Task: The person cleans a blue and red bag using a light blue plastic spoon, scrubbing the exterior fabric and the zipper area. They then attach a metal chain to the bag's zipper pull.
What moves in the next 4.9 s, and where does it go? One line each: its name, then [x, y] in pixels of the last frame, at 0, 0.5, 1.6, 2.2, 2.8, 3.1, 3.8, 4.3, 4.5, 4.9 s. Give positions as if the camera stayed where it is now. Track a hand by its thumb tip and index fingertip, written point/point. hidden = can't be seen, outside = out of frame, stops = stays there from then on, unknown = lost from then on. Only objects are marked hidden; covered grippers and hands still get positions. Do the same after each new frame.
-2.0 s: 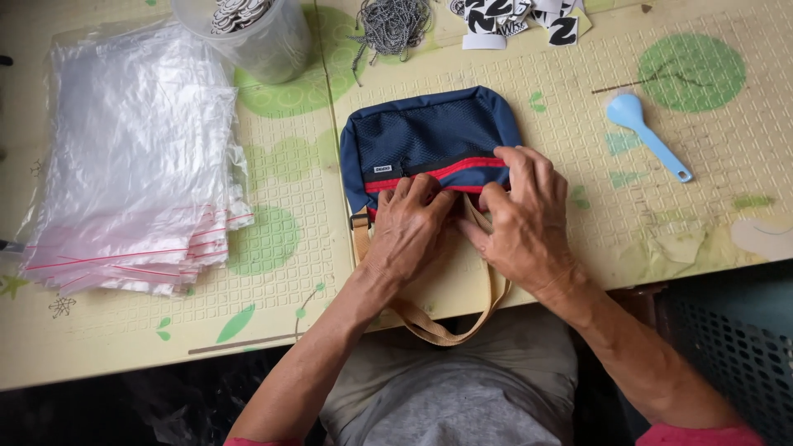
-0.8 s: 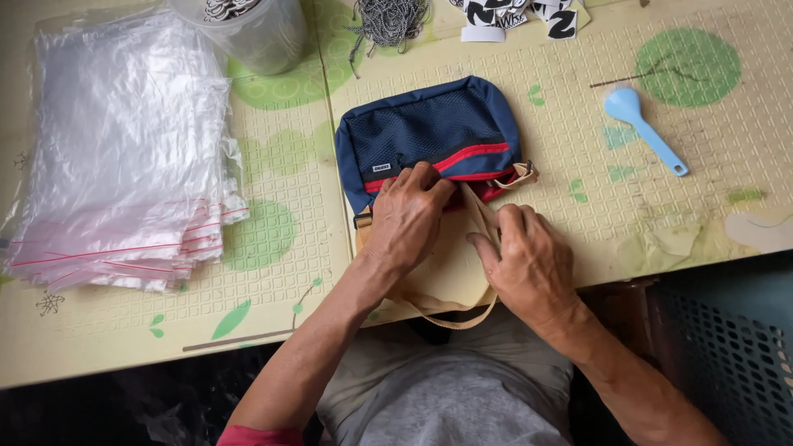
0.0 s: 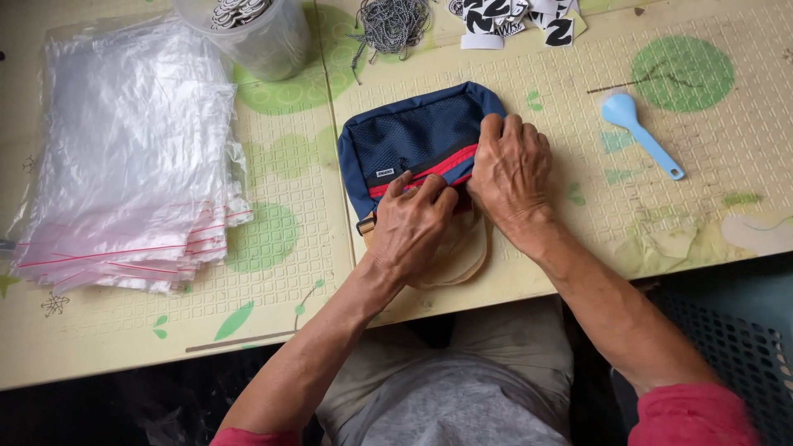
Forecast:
left hand: [454, 210]/[443, 207] [441, 205]/[439, 202] [446, 205]/[441, 205] [445, 212]/[440, 207] [451, 217]/[444, 209] [451, 221]/[444, 210] [454, 230]/[443, 212] [454, 234]/[447, 219] [453, 226]/[443, 216] [452, 222]/[444, 217]
right hand: [492, 147]/[493, 139] [486, 202]/[523, 182] [488, 158]/[487, 139] [480, 213]/[496, 209] [507, 177]/[497, 152] [508, 168]/[501, 149] [506, 198]/[491, 191] [519, 195]/[488, 204] [505, 199]/[529, 204] [503, 196]/[513, 201]

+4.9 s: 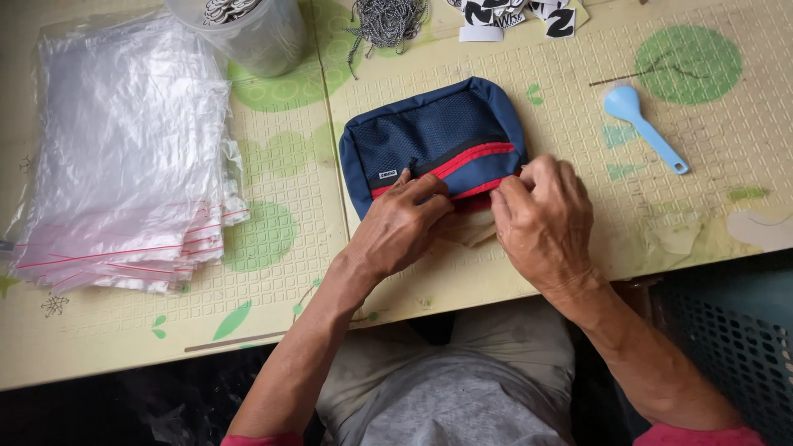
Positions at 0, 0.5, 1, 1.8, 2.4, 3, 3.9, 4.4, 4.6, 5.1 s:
left hand: [449, 219]/[441, 214] [455, 234]/[437, 219] [433, 225]/[423, 216] [453, 273]/[413, 179] [452, 269]/[420, 180] [459, 244]/[439, 198] [460, 220]/[452, 215] [453, 221]/[450, 213] [453, 219]/[450, 212] [451, 217]/[457, 209]
right hand: [502, 193]/[512, 198] [519, 183]/[508, 159] [515, 191]/[504, 167] [437, 209]/[434, 210] [423, 222]/[426, 217] [490, 200]/[498, 205] [503, 208]/[521, 210] [508, 200]/[517, 203] [507, 197]/[507, 193] [507, 195]/[524, 197]

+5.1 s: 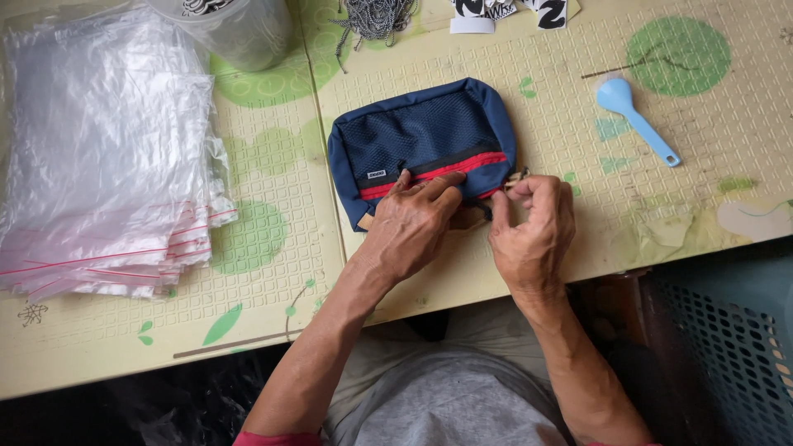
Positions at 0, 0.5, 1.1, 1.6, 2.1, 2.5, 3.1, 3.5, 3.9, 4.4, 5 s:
left hand: [445, 215]/[451, 207] [446, 211]/[448, 208] [444, 213]/[451, 205] [444, 216]/[450, 207] [446, 216]/[449, 207] [445, 215]/[448, 207] [443, 213]/[442, 201] [449, 211]/[445, 197] [461, 220]/[451, 195] [447, 209]/[447, 200] [444, 182]/[441, 136]
right hand: [501, 191]/[519, 193] [486, 202]/[513, 181] [500, 188]/[525, 181] [501, 190]/[538, 167] [492, 199]/[492, 198] [475, 205]/[475, 208] [489, 196]/[491, 195] [486, 208]/[490, 200] [481, 200]/[479, 194] [509, 190]/[514, 192] [457, 171]/[455, 128]

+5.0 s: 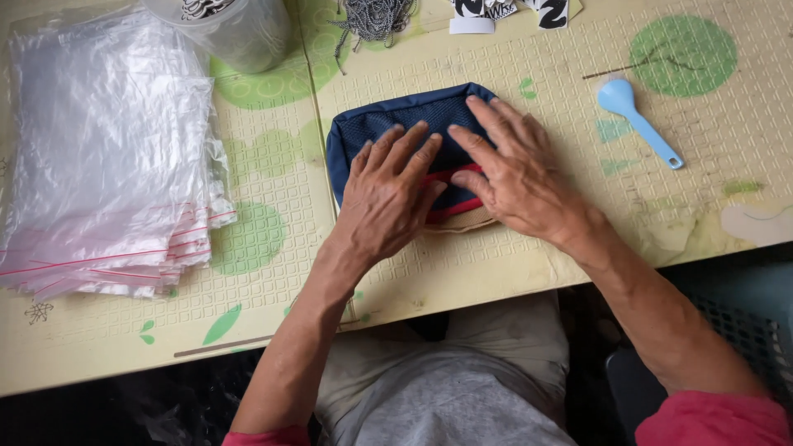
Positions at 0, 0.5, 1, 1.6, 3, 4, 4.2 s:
left hand: [440, 185]/[437, 139] [435, 189]/[429, 134] [427, 174]/[418, 118] [428, 174]/[417, 118] [396, 104]/[375, 70] [366, 62]/[356, 49] [342, 43]/[339, 39]
right hand: [454, 173]/[453, 130] [438, 183]/[432, 132] [429, 167]/[421, 116] [428, 168]/[420, 116] outside unknown

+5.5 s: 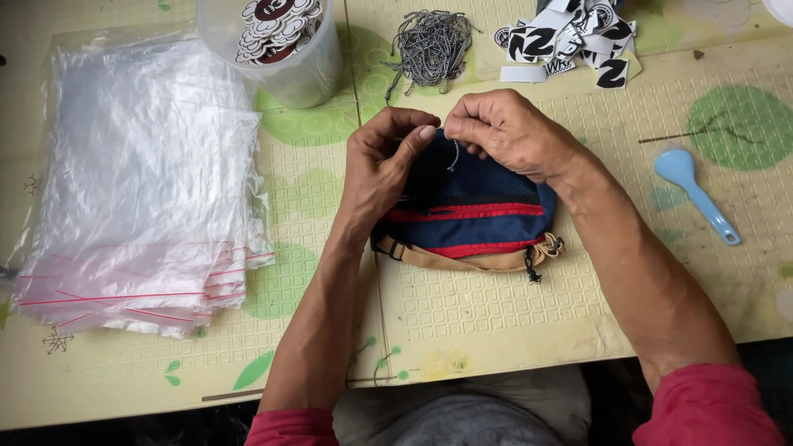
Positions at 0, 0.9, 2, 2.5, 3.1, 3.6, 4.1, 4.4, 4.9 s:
short thin gray chain: [454, 149] [451, 157] [443, 159] [449, 161] [444, 162] [450, 166] [443, 163] [444, 162] [452, 151]
left hand: [432, 129]/[432, 119] [444, 140]/[442, 132] [439, 134]/[432, 122] [445, 139]/[426, 119] [433, 141]/[417, 126] [446, 148]/[425, 127] [432, 151]/[419, 131] [431, 153]/[420, 132] [438, 144]/[424, 136]
right hand: [445, 125]/[453, 143] [449, 117]/[452, 140] [436, 157]/[443, 145] [448, 164]/[458, 136] [450, 174]/[451, 155] [449, 177]/[450, 156] [453, 177]/[452, 160] [456, 174]/[454, 159] [437, 157]/[443, 138]

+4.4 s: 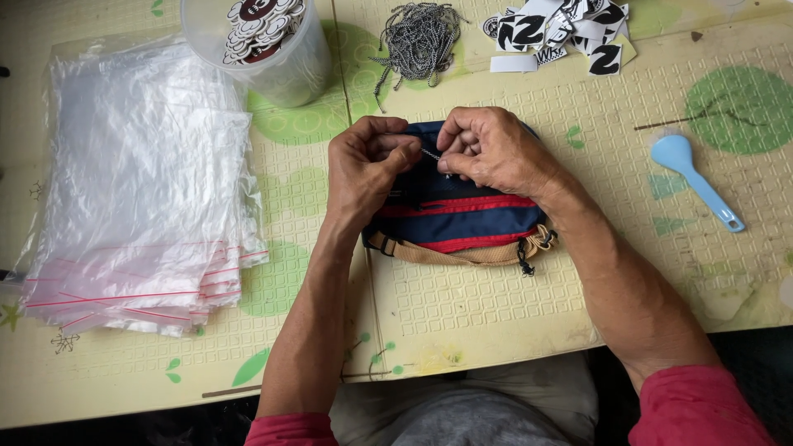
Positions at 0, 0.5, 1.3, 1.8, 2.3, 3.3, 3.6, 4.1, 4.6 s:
short thin gray chain: [431, 156] [437, 144] [492, 165] [540, 241] [534, 243] [525, 245] stops
left hand: [418, 147]/[406, 126] [423, 138]/[410, 131] [499, 221]/[502, 214] [521, 268]/[528, 258] [516, 239]/[523, 216] [515, 238]/[523, 232] [515, 241]/[522, 235] [516, 238]/[524, 236] [512, 244]/[524, 242]
right hand: [444, 168]/[441, 153] [422, 151]/[427, 131] [498, 162]/[509, 169] [549, 238]/[548, 240] [542, 244]/[542, 249] [532, 246]/[531, 255] [531, 246]/[529, 253] [522, 248]/[525, 257] [529, 247]/[531, 256]

